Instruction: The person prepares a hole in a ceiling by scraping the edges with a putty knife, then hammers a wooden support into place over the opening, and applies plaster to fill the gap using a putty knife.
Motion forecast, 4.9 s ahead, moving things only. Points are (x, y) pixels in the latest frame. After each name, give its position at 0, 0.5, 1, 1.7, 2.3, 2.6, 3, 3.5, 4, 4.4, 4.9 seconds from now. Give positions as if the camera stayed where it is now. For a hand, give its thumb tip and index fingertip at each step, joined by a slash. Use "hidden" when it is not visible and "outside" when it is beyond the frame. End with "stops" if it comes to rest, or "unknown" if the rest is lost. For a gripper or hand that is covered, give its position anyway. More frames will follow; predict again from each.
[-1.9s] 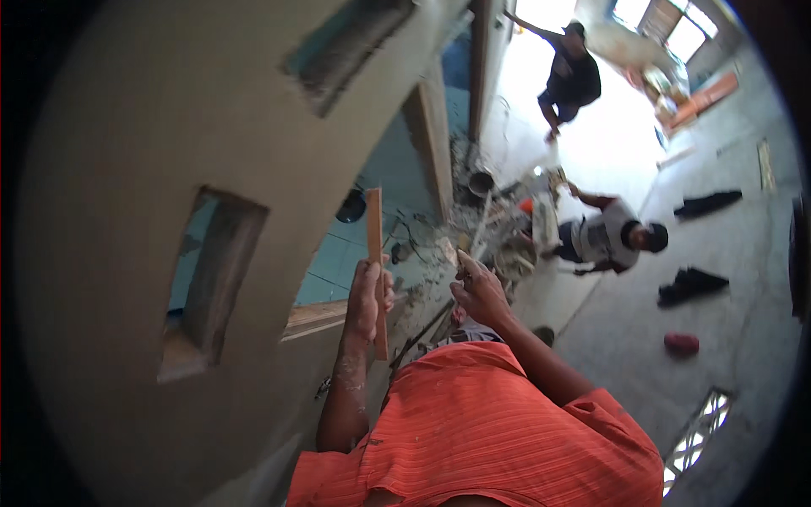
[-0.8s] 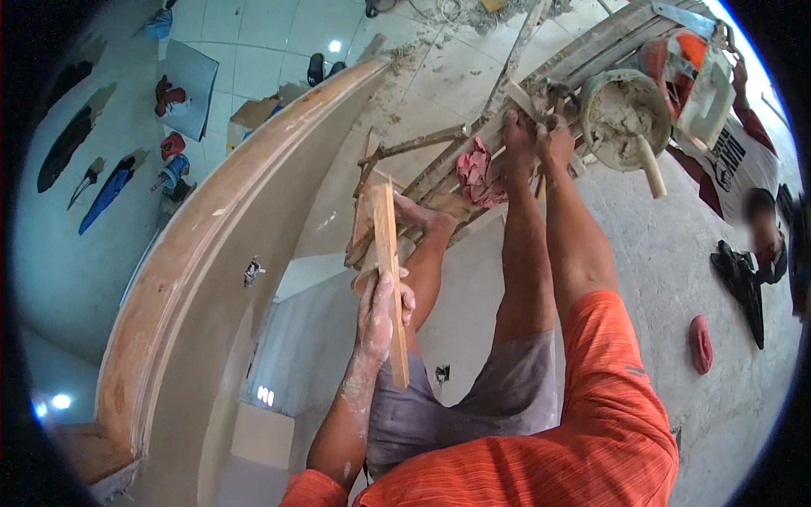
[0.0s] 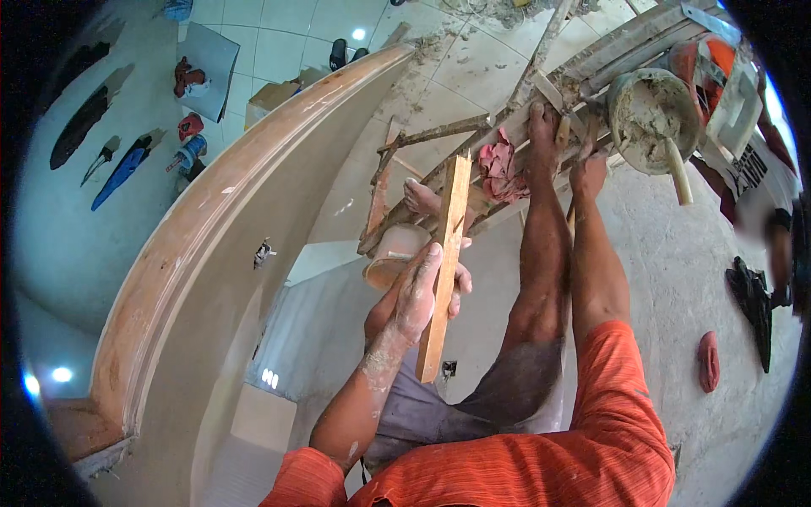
wooden strip: (446, 264) (423, 362) hidden hidden hidden hidden hidden hidden hidden hidden hidden
claw hammer: (584, 158) (616, 242) hidden hidden hidden hidden hidden hidden hidden hidden hidden
left hand: (433, 243)/(470, 249) (419, 392)/(439, 313) unknown
right hand: (583, 144)/(595, 145) (623, 252)/(627, 235) unknown

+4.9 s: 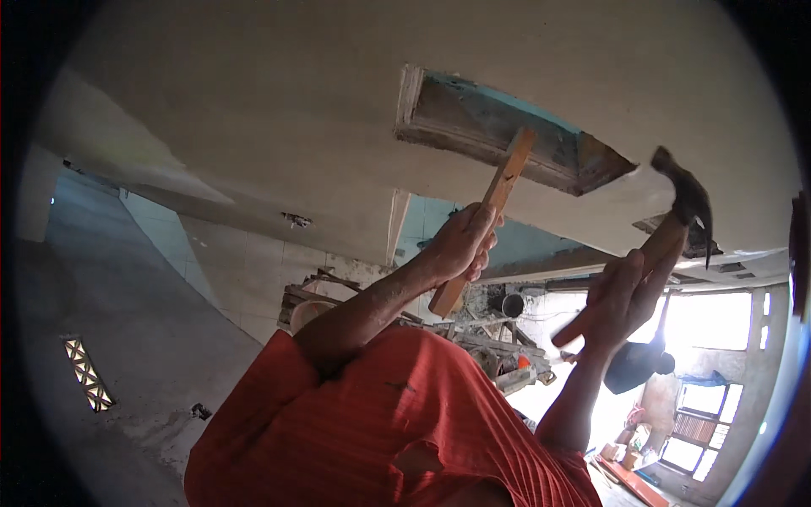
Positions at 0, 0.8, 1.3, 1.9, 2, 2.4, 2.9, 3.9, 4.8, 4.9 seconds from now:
wooden strip: (488, 215) (508, 230) (508, 233) (524, 213) (528, 221) (506, 250) (462, 243) (497, 255) (431, 284) (423, 283)
claw hammer: (642, 264) (594, 304) (558, 329) (541, 342) (525, 352) (504, 355) (528, 361) (593, 324) (475, 343) (459, 349)
left hand: (488, 205)/(499, 228) (490, 242)/(487, 247) (500, 263)/(497, 240) (507, 240)/(509, 233) (502, 244)/(502, 238) (489, 263)/(490, 255) (461, 249)/(466, 253) (486, 270)/(489, 273) (443, 293)/(430, 293) (432, 295)/(421, 290)
right hand: (607, 247)/(622, 223) (590, 292)/(589, 268) (545, 345)/(560, 319) (520, 387)/(555, 338) (519, 392)/(542, 337) (504, 391)/(508, 336) (539, 391)/(512, 369) (666, 334)/(634, 325) (453, 358)/(474, 335) (439, 387)/(462, 347)

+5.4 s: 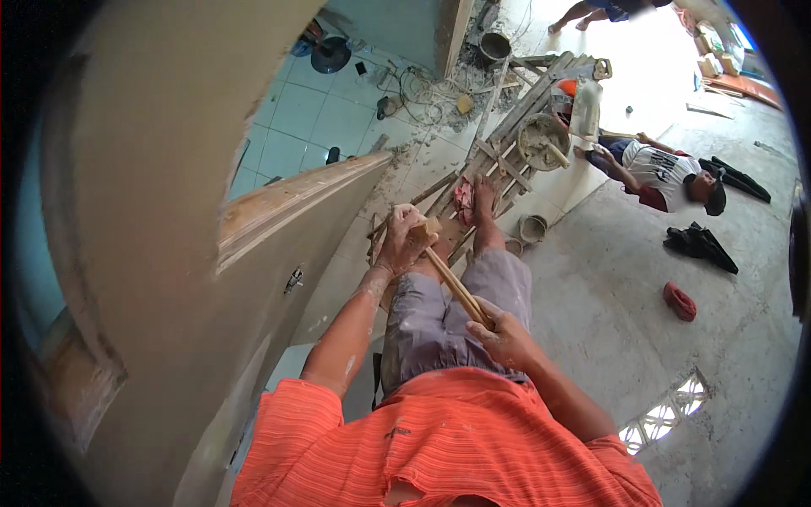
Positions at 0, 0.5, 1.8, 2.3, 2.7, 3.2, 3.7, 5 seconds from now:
wooden strip: (419, 236) (449, 184) (452, 182) (450, 174) (452, 182) (454, 187) (435, 198) (455, 172)
claw hammer: (456, 286) (474, 212) (483, 203) (482, 199) (483, 205) (485, 204) (489, 191) (511, 170)
left hand: (438, 240)/(422, 222) (458, 182)/(456, 176) (452, 186)/(450, 182) (440, 172)/(438, 171) (453, 176)/(444, 185) (446, 186)/(440, 195) (421, 196)/(419, 209) (440, 196)/(436, 180)
right hand: (469, 326)/(467, 302) (483, 243)/(488, 221) (497, 227)/(494, 207) (499, 222)/(493, 202) (504, 226)/(502, 217) (505, 224)/(510, 223) (501, 211)/(512, 215) (504, 187)/(514, 185)

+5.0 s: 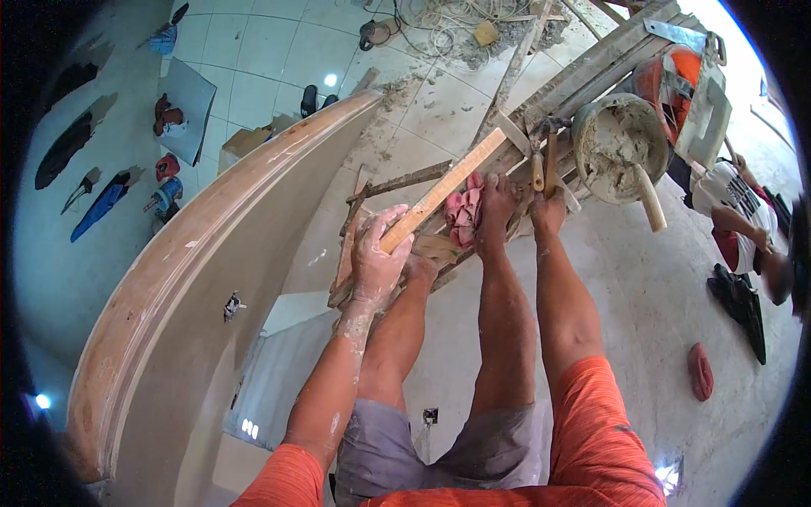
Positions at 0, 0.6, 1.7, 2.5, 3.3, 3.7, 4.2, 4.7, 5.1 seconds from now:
claw hammer: (551, 165) (556, 185) stops
right hand: (534, 189)/(550, 186) (526, 169)/(541, 154) unknown

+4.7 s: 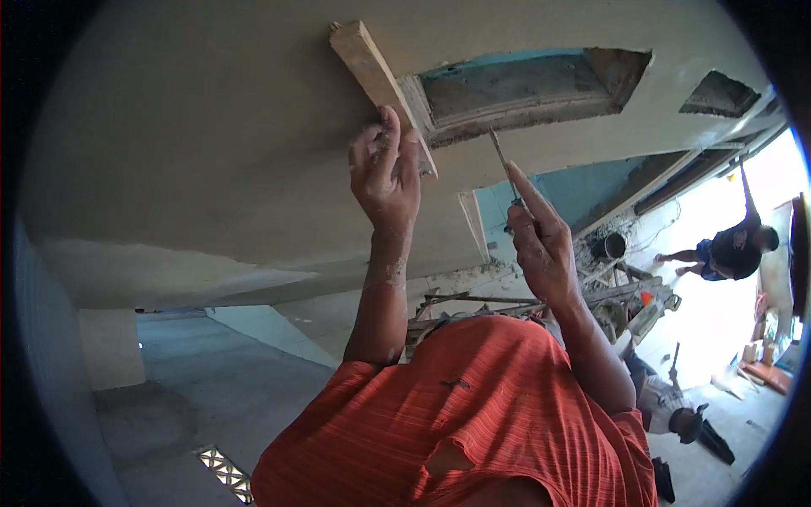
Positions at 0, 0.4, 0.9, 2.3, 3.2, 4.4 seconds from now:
wooden strip: (388, 99) (381, 101) (384, 99) (363, 102) (357, 114) (362, 109)
putty knife: (507, 169) (479, 180) (453, 166) (422, 118) (432, 161) (431, 167)
left hand: (405, 140)/(390, 110) (410, 143)/(384, 110) (411, 145)/(384, 111) (397, 151)/(367, 115) (394, 152)/(348, 121) (395, 151)/(352, 119)
right hand: (515, 215)/(514, 172) (492, 220)/(490, 184) (455, 185)/(453, 146) (439, 166)/(436, 126) (445, 205)/(440, 163) (446, 201)/(438, 172)

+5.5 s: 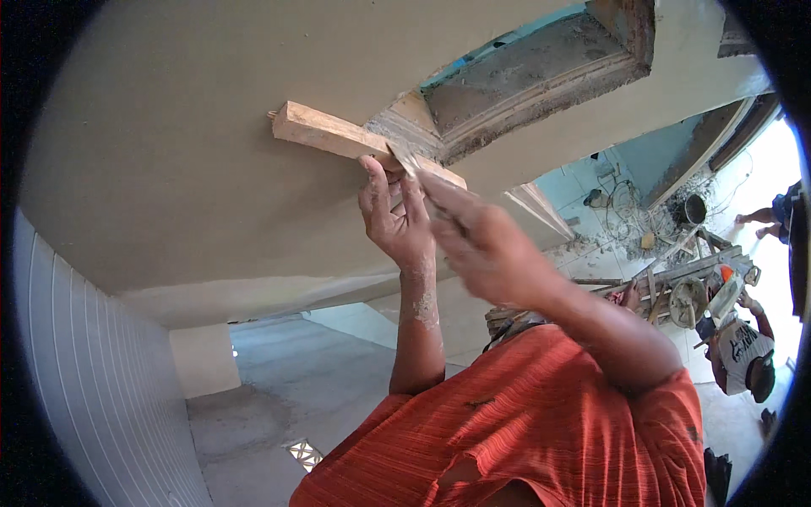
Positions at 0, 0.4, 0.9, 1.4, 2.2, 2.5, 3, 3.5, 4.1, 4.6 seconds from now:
wooden strip: (367, 147) (363, 166) (372, 176) (379, 179) (392, 184) (342, 195) (371, 150) (369, 133) (365, 145) (363, 148)
putty knife: (416, 174) (621, 266) (665, 320) (673, 311) (686, 296) (684, 267) (514, 183) (444, 177) (453, 175) (442, 187)
left hand: (409, 179)/(363, 157) (386, 181)/(330, 171) (369, 172)/(293, 169) (439, 143)/(343, 125) (411, 154)/(338, 138) (360, 203)/(299, 192) (412, 186)/(371, 161) (418, 181)/(381, 156) (416, 184)/(366, 159) (416, 185)/(363, 162)
right hand: (445, 218)/(432, 165) (619, 284)/(618, 270) (665, 313)/(659, 311) (672, 305)/(669, 310) (688, 294)/(683, 296) (692, 271)/(684, 265) (545, 226)/(529, 192) (464, 208)/(459, 175) (482, 216)/(475, 190) (474, 221)/(464, 188)

